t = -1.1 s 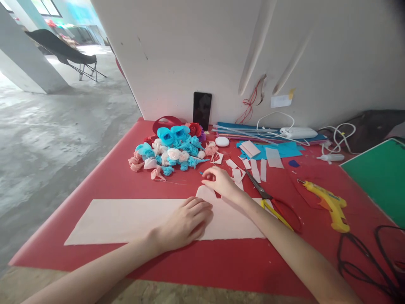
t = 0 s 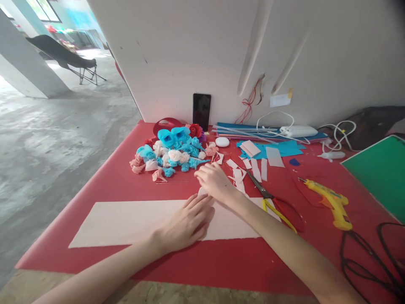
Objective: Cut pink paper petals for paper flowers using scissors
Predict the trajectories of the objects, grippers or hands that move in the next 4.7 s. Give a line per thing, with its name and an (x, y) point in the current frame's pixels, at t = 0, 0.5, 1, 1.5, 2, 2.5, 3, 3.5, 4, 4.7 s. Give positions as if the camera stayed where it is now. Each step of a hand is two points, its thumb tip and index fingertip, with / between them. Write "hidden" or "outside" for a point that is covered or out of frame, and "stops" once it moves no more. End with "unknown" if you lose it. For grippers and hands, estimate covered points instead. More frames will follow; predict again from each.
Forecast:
long pink paper strip: (172, 221) (172, 221) (179, 220) (196, 222) (197, 236) (194, 215) (201, 214) (214, 213) stops
scissors with yellow and red handles: (269, 199) (271, 199) (285, 191) stops
left hand: (205, 222)/(217, 211) (205, 236)/(219, 229) (202, 228)/(218, 224) (199, 227)/(215, 219) (192, 218)/(183, 226) (191, 200)/(188, 195) (206, 201)/(214, 196) (231, 197)/(247, 194) (233, 195)/(250, 191) (211, 215)/(224, 211)
right hand: (199, 177)/(199, 180) (281, 204)/(275, 196) (294, 196)/(285, 193) (292, 270)/(272, 237) (295, 245)/(280, 239) (276, 215)/(267, 208) (261, 221)/(255, 204) (254, 224)/(248, 207) (255, 229)/(249, 212) (243, 227)/(237, 211)

